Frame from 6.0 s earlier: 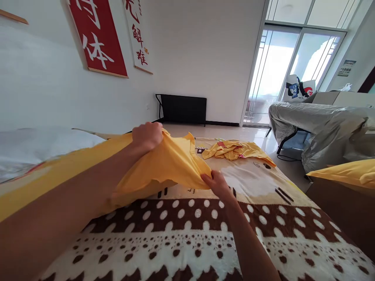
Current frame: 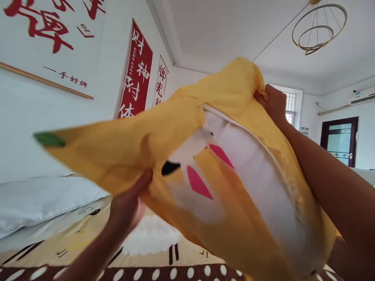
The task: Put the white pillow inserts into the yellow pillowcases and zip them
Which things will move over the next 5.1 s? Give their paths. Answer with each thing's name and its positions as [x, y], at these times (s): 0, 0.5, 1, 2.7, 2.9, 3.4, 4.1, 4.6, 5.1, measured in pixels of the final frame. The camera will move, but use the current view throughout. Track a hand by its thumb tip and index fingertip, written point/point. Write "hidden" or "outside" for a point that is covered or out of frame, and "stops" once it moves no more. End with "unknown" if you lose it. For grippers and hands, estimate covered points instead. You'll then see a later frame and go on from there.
yellow pillowcase: [205, 168] [198, 280] outside [195, 257] [192, 263] [203, 256] [205, 255] [194, 247] [195, 245]
white pillow insert: [258, 180] [194, 234] [205, 232] [197, 214] [195, 219] [206, 212] [211, 210] [204, 207] [204, 207]
right hand: [254, 94]/[259, 101] [179, 214]/[183, 208] [261, 249]/[254, 241] [234, 214]/[241, 223] [226, 224]/[233, 234] [241, 219]/[239, 218] [249, 225]/[246, 223] [251, 226]/[248, 227] [249, 225]/[248, 226]

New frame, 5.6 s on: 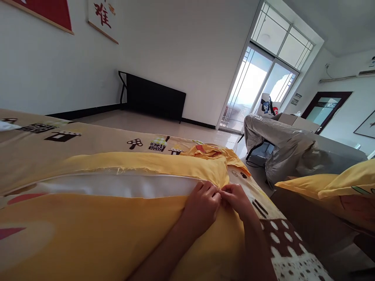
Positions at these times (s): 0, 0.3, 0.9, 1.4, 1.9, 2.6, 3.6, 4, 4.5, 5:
yellow pillowcase: [126, 222] [126, 224] [123, 222] [121, 228] [120, 229] [117, 228] [119, 226] [79, 237] [66, 252] [57, 263]
left hand: [217, 198]/[217, 203] [215, 193]/[213, 201] [214, 192]/[216, 194] [213, 191]/[217, 195] [206, 191]/[207, 194] [193, 191]/[196, 197] [169, 196]/[173, 202] [156, 215]/[161, 226] [148, 216]/[151, 226] [123, 217]/[124, 229]
right hand: [216, 192]/[222, 200] [218, 188]/[222, 197] [216, 191]/[222, 198] [216, 195]/[215, 198] [217, 195]/[219, 199] [214, 197]/[222, 204] [202, 203]/[200, 207] [185, 211]/[176, 214] [173, 213]/[169, 223] [139, 221]/[129, 216]

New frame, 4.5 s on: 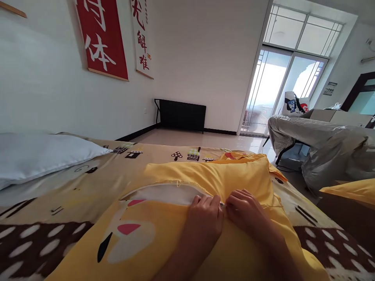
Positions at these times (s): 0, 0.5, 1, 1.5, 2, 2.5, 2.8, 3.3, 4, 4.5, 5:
yellow pillowcase: [176, 222] [180, 224] [196, 223] [180, 225] [169, 238] [175, 239] [180, 242] [180, 242] [176, 243] [180, 241] [182, 240]
left hand: [215, 204]/[217, 212] [204, 202]/[205, 210] [182, 199]/[183, 206] [162, 199]/[166, 208] [161, 199]/[161, 211] [154, 198]/[150, 212] [150, 201]/[149, 213] [162, 201]/[156, 214] [157, 196]/[153, 207] [157, 202]/[148, 213] [137, 200]/[128, 212]
right hand: [230, 205]/[229, 211] [214, 205]/[207, 201] [214, 204]/[214, 209] [201, 196]/[205, 204] [174, 206]/[168, 208] [172, 206]/[168, 210] [173, 208]/[165, 208] [173, 205]/[171, 210] [176, 201]/[173, 209] [170, 204]/[167, 212] [169, 207]/[170, 217]

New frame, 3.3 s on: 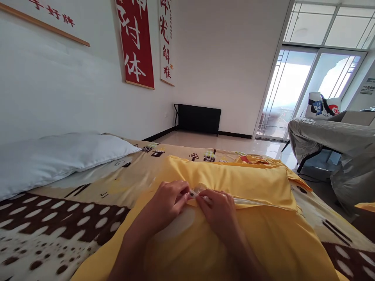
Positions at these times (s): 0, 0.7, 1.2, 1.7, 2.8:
yellow pillowcase: [205, 230] [202, 231] [205, 230] [206, 229] [218, 229]
left hand: [190, 193]/[185, 204] [186, 188]/[182, 197] [186, 194]/[178, 202] [170, 190]/[163, 199] [156, 192]/[150, 199]
right hand: [198, 198]/[197, 202] [200, 195]/[198, 201] [196, 197]/[193, 204] [195, 200]/[196, 208] [196, 201]/[197, 211]

